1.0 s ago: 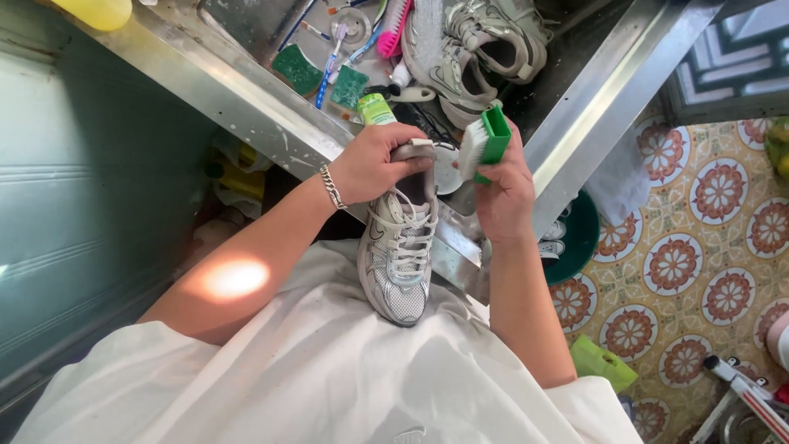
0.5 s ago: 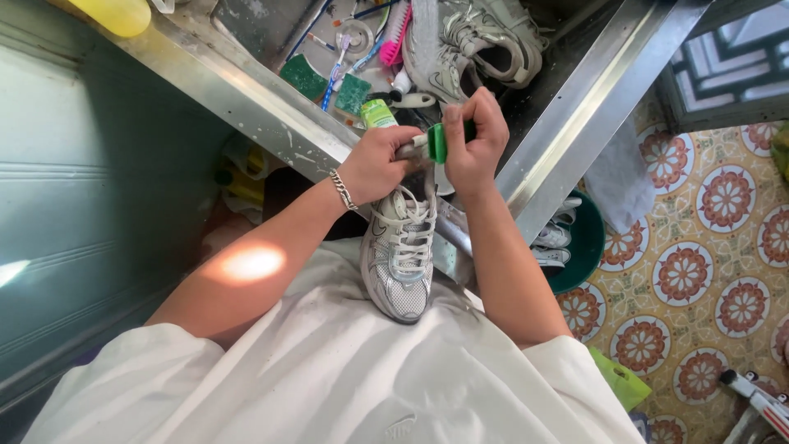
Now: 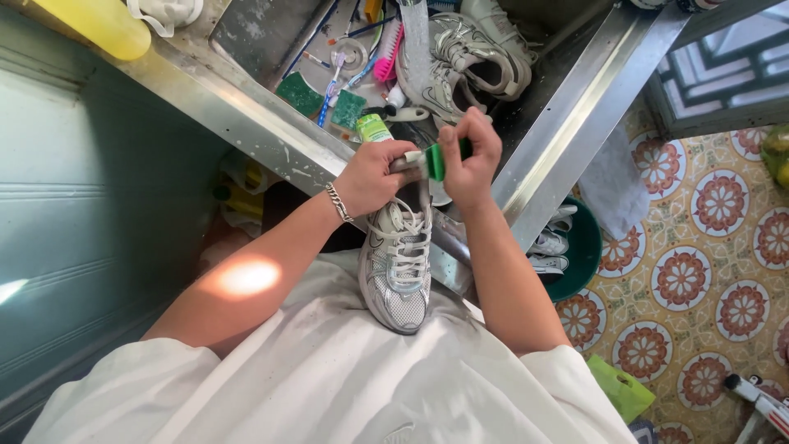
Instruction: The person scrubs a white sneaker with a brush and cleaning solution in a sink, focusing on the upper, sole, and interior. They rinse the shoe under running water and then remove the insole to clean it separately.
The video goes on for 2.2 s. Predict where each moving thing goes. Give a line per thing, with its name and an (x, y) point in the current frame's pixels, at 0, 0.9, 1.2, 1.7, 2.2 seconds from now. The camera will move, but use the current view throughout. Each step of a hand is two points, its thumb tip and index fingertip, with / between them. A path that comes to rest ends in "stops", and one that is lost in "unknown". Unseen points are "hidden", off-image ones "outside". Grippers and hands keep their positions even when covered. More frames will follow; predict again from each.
white mesh sneaker: (397, 253) (396, 250) (397, 255) (423, 96) (442, 27)
green scrub brush: (438, 160) (480, 124) (417, 169) (425, 141) (432, 121)
left hand: (415, 171)/(420, 165) (420, 168)/(421, 165) (415, 174)/(419, 167) (396, 82)/(390, 95) (406, 50)/(404, 53)
right hand: (446, 125)/(451, 147) (497, 96)/(496, 120) (411, 139)/(425, 157) (402, 173)/(433, 99) (412, 54)/(450, 54)

